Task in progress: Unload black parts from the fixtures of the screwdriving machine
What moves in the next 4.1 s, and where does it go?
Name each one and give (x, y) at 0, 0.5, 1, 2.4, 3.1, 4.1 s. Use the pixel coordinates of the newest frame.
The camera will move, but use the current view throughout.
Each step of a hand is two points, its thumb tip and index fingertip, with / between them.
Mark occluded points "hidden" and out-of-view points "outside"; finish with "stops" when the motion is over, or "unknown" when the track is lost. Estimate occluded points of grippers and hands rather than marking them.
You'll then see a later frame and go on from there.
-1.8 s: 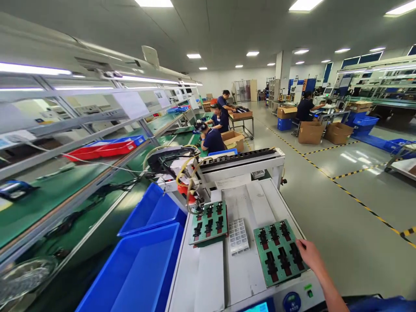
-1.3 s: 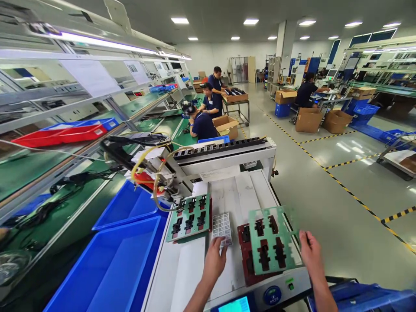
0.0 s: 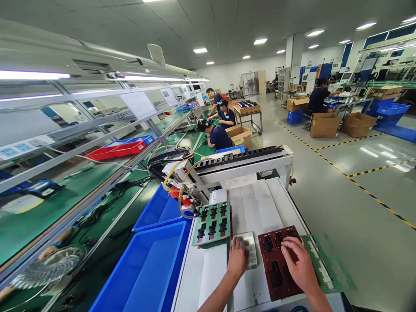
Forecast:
white label sheet: (248, 250) (248, 255) (247, 262) (247, 262) (241, 251) (241, 251)
black plastic part: (276, 274) (276, 274) hidden hidden hidden (254, 284)
left hand: (242, 252)/(246, 246) (245, 249)/(247, 238) (248, 261)/(248, 255) (244, 254)/(242, 264) (245, 247)/(239, 229) (250, 308)/(257, 280)
right hand: (285, 249)/(282, 246) (278, 263)/(274, 261) (257, 257)/(254, 256) (256, 256)/(259, 236) (266, 242)/(263, 229) (260, 261)/(270, 231)

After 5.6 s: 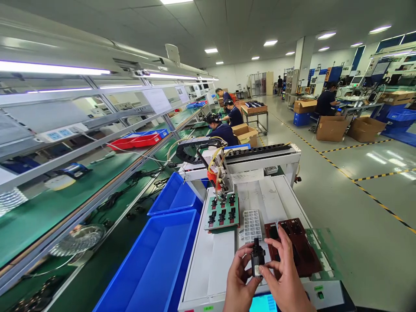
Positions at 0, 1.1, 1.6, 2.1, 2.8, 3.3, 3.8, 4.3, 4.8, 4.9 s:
black plastic part: (257, 259) (249, 271) (262, 273) (247, 272) (246, 273) (246, 275) (246, 275) (249, 277) (246, 286) (246, 286)
black plastic part: hidden (292, 226) (273, 252) (258, 265) (258, 265) (259, 266) (258, 266) (261, 267) (251, 278) (252, 278)
left hand: (261, 272)/(251, 254) (249, 274)/(247, 256) (270, 292)/(270, 257) (259, 281)/(257, 254) (260, 284)/(257, 253) (263, 283)/(256, 253) (263, 283)/(255, 253) (265, 288)/(258, 259) (247, 304)/(255, 261) (247, 300)/(253, 254)
right hand: (264, 262)/(277, 232) (287, 223)/(295, 208) (277, 244)/(283, 222) (263, 278)/(269, 246) (265, 268)/(272, 241) (265, 267)/(273, 239) (265, 270)/(278, 239) (261, 281)/(269, 240) (299, 226)/(301, 213) (300, 222)/(305, 211)

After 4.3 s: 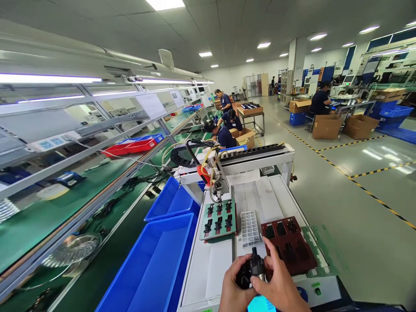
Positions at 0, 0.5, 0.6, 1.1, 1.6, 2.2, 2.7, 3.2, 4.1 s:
black plastic part: (243, 276) (240, 286) (240, 285) (241, 278) (252, 273) (246, 273) (244, 266) (245, 268) (270, 278)
black plastic part: (256, 266) (245, 278) (246, 277) (246, 271) (257, 271) (252, 290) (249, 281) (249, 283) (275, 279)
black plastic part: (292, 225) (292, 225) (292, 226) (280, 239) (263, 258) (254, 262) (251, 257) (251, 257) (282, 276)
left hand: (259, 286)/(252, 258) (240, 302)/(249, 261) (240, 299)/(247, 253) (227, 270)/(250, 251) (267, 295)/(258, 250) (252, 281)/(251, 248) (252, 273)/(248, 245) (253, 272)/(247, 245) (274, 296)/(273, 267)
right hand: (255, 280)/(263, 239) (293, 224)/(296, 212) (294, 220)/(299, 209) (286, 226)/(290, 213) (268, 247)/(269, 229) (263, 241)/(263, 231) (254, 261)/(257, 273) (253, 262)/(256, 275) (273, 292)/(273, 259)

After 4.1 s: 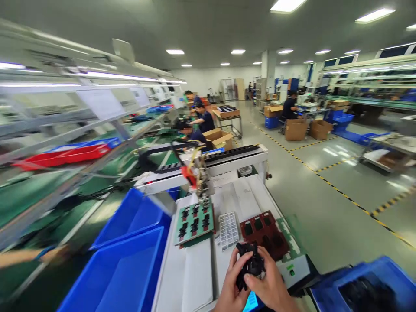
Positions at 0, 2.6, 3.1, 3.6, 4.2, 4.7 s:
bunch of black plastic housings: hidden hidden outside (236, 255) (259, 215) (255, 219)
left hand: (249, 283)/(248, 257) outside unknown

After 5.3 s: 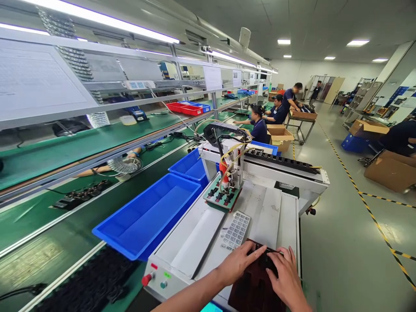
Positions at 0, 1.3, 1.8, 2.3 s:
green fixture cover plate: hidden (305, 303) (283, 290) (260, 277)
left hand: (247, 266)/(265, 246) (250, 259)/(253, 248) (240, 246)/(243, 241) (241, 282)/(249, 253)
right hand: (270, 268)/(264, 255) (321, 298)/outside unknown

